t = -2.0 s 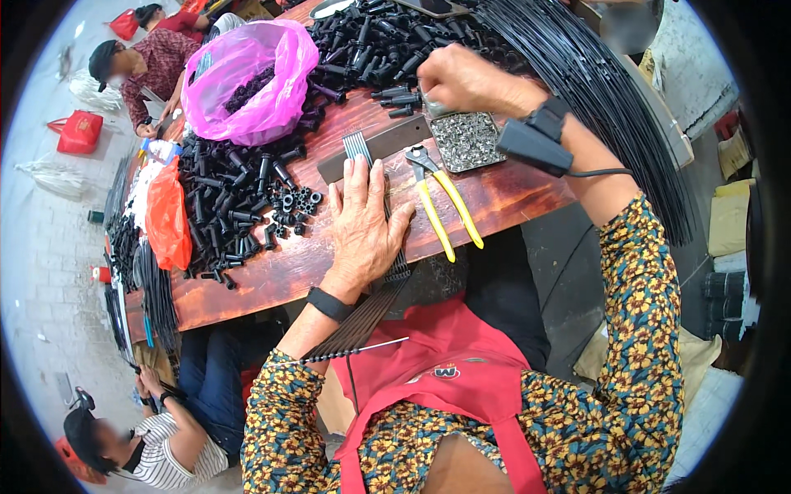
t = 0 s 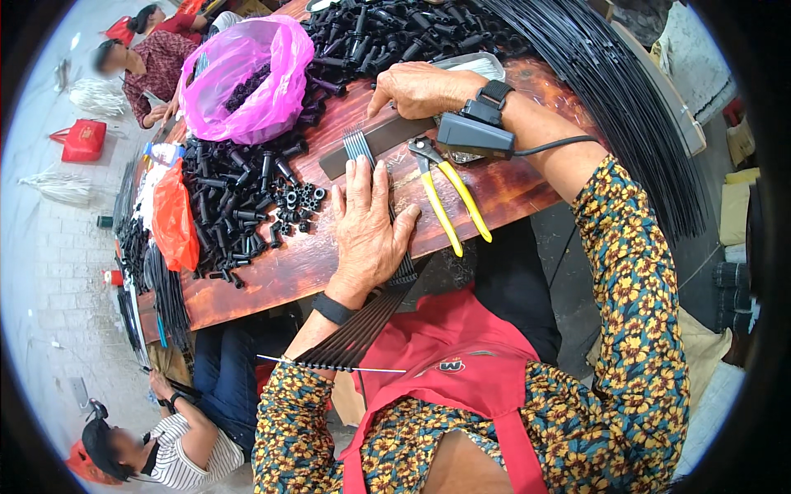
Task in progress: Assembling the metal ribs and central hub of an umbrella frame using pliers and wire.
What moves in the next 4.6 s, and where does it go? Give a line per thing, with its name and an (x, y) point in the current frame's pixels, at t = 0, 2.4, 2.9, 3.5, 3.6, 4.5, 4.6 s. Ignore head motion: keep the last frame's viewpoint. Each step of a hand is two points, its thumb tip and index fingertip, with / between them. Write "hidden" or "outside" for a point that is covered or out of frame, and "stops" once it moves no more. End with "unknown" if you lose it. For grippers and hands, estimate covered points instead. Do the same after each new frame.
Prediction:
bundle of black umbrella ribs: hidden hidden hidden (403, 274) (402, 273) (333, 244) (323, 183)
right hand: (403, 102)/(371, 111) (386, 114)/(361, 117) (388, 106)/(361, 114) (380, 108)/(358, 109) (372, 109)/(353, 107) (372, 286)/(358, 248) (358, 258)/(363, 216)

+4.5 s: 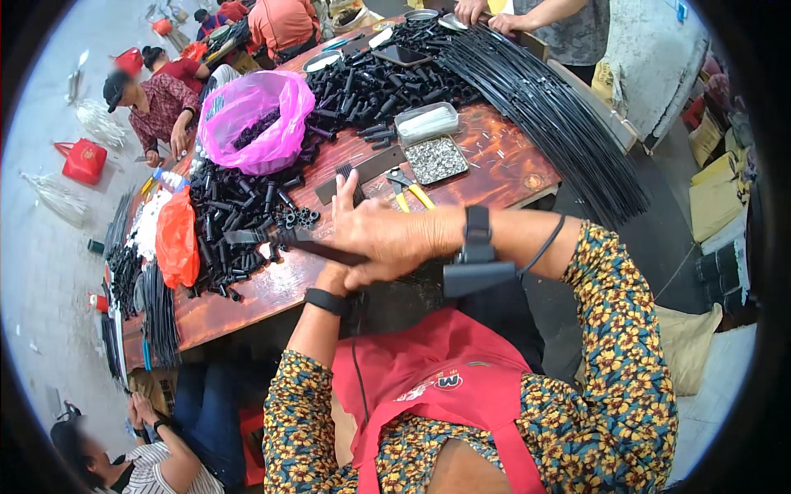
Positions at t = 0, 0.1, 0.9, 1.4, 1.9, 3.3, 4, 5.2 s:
bundle of black umbrella ribs: (324, 251) (321, 192) (364, 298) (337, 260) (337, 252) (370, 290) (352, 270) (398, 345)
left hand: (379, 211)/(377, 186) (350, 180)/(379, 172) (343, 256)/(356, 249) (260, 263)/(269, 251) (384, 298)/(399, 280) (396, 346)/(397, 330) (419, 345)/(423, 339) (343, 459)/(315, 323)
right hand: (357, 280)/(345, 250) (347, 245)/(350, 217) (285, 161)/(317, 183) (328, 315)/(312, 264) (373, 186)/(361, 174) (383, 254)/(360, 226) (358, 316)/(358, 307) (361, 315)/(366, 324)

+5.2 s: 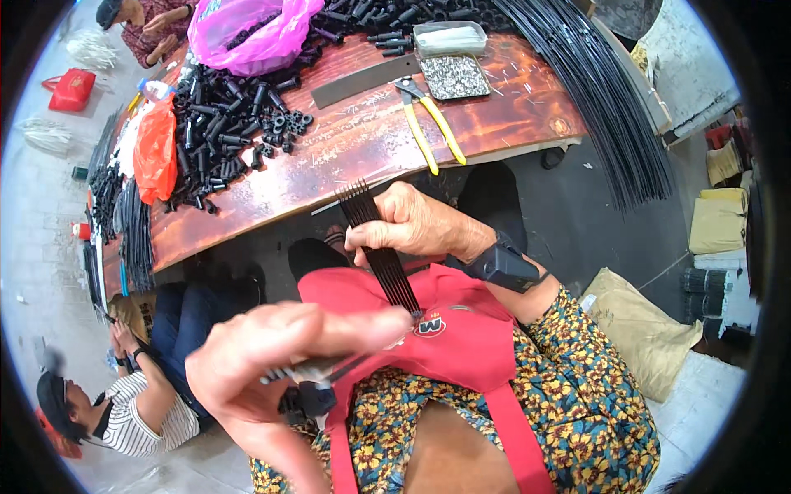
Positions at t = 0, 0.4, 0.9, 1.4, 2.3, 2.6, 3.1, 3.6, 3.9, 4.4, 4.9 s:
short black plastic umbrella hub: hidden hidden hidden hidden hidden hidden hidden hidden (219, 201) (302, 185) (312, 183)
long black plastic umbrella runner: hidden hidden hidden hidden hidden hidden hidden (195, 214) (198, 217) (275, 209) (284, 204)
left hand: (312, 445)/(285, 251) (333, 216)/(337, 209) (323, 216)/(332, 209) (298, 199)/(309, 191) (200, 172)/(201, 168) (238, 145)/(236, 132) (206, 144)/(201, 142) (208, 203)/(207, 215) (215, 211)/(213, 218) (286, 188)/(288, 166) (299, 185)/(297, 160)
right hand: (351, 242)/(355, 252) (339, 238)/(350, 250) (342, 235)/(355, 247) (341, 230)/(348, 244) (351, 225)/(356, 241) (354, 220)/(359, 238) (361, 218)/(365, 237) (356, 228)/(361, 244) (351, 231)/(355, 246) stops

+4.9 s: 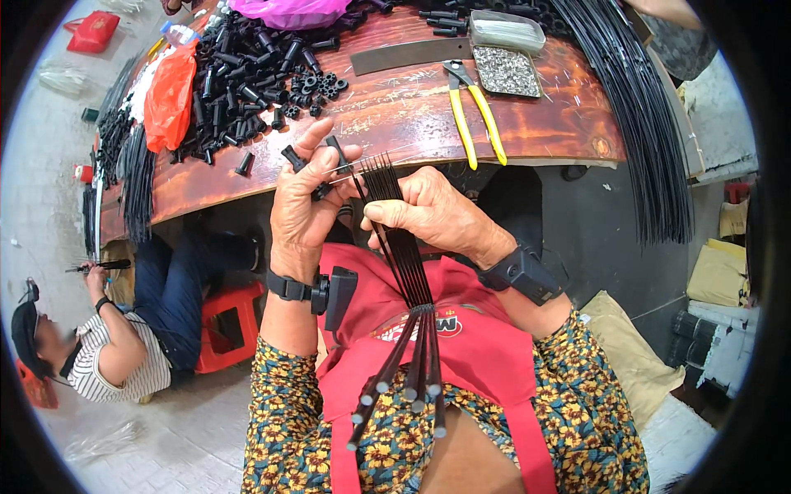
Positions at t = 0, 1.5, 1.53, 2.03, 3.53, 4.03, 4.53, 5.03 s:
bundle of black umbrella ribs: (415, 284) (416, 289) (416, 289) (415, 288) (416, 277) (413, 267) (416, 279) (418, 282)
long black plastic umbrella runner: (304, 170) (308, 171) (308, 171) (311, 167) (312, 184) (310, 176) (321, 187) (323, 189)
left hand: (325, 153)/(325, 125) (333, 152)/(343, 125) (333, 153)/(344, 125) (337, 158)/(342, 126) (341, 168)/(344, 136) (336, 147)/(336, 143) (343, 154)/(343, 146) (327, 162)/(342, 147)
right hand: (371, 212)/(374, 231) (373, 210)/(377, 228) (374, 210)/(377, 227) (374, 207)/(378, 228) (372, 196)/(373, 213) (369, 175)/(388, 201) (368, 183)/(374, 196) (377, 184)/(372, 196)

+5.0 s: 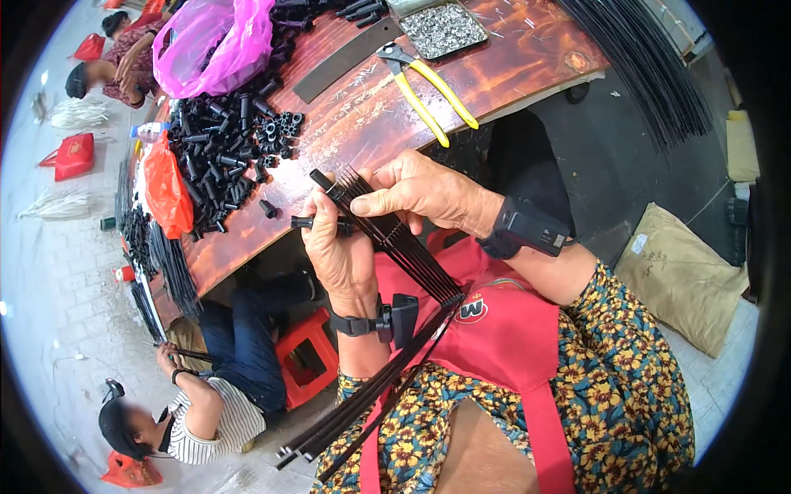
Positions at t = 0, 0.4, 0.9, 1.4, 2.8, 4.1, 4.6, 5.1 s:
bundle of black umbrella ribs: (433, 278) (430, 277) (430, 277) (420, 274) (416, 277) (411, 273) (411, 278) (411, 280)
short black plastic umbrella hub: (326, 185) (324, 185) (328, 186) (321, 188) (347, 178) (342, 176) (343, 185) (343, 185)
long black plastic umbrella runner: (316, 224) (311, 226) (317, 224) (306, 227) (328, 221) (307, 143) (308, 155) (308, 157)
left hand: (308, 199)/(319, 179) (314, 197)/(308, 165) (316, 203)/(313, 167) (306, 202)/(290, 168) (345, 202)/(325, 159) (305, 148)/(311, 126) (311, 165)/(315, 127) (308, 175)/(317, 124)
right hand: (356, 204)/(360, 214) (353, 210)/(375, 221) (357, 211)/(365, 206) (349, 203)/(365, 216) (358, 212)/(338, 197) (361, 193)/(359, 190) (361, 198)/(362, 198) (361, 196)/(360, 197)

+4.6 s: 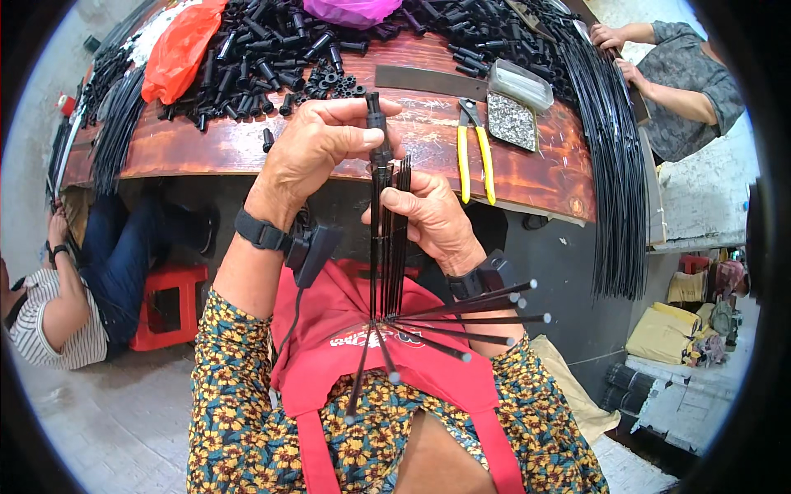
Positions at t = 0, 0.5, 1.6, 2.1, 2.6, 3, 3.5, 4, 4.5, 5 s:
bundle of black umbrella ribs: (387, 284) (391, 286) (394, 281) (403, 281) (410, 282) (410, 271) (427, 260) (389, 244) (391, 242) (389, 231)
long black plastic umbrella runner: (377, 125) (383, 127) (382, 132) (369, 134) (368, 134) (378, 131) (390, 124) (371, 117) (376, 112) (373, 102)
left hand: (381, 135)/(396, 109) (382, 141)/(404, 109) (385, 182)/(409, 127) (372, 184)/(389, 126) (356, 194)/(360, 122) (356, 171)/(370, 115) (445, 281)/(419, 142) (385, 147)/(379, 146) (382, 135)/(370, 126) (372, 135)/(372, 128)
right hand: (386, 191)/(378, 192) (389, 190)/(379, 190) (392, 191)/(377, 179) (379, 191)/(368, 181) (373, 199)/(356, 184) (377, 196)/(358, 178) (400, 183)/(388, 170) (375, 176)/(365, 155) (373, 174)/(371, 137) (381, 171)/(384, 175)

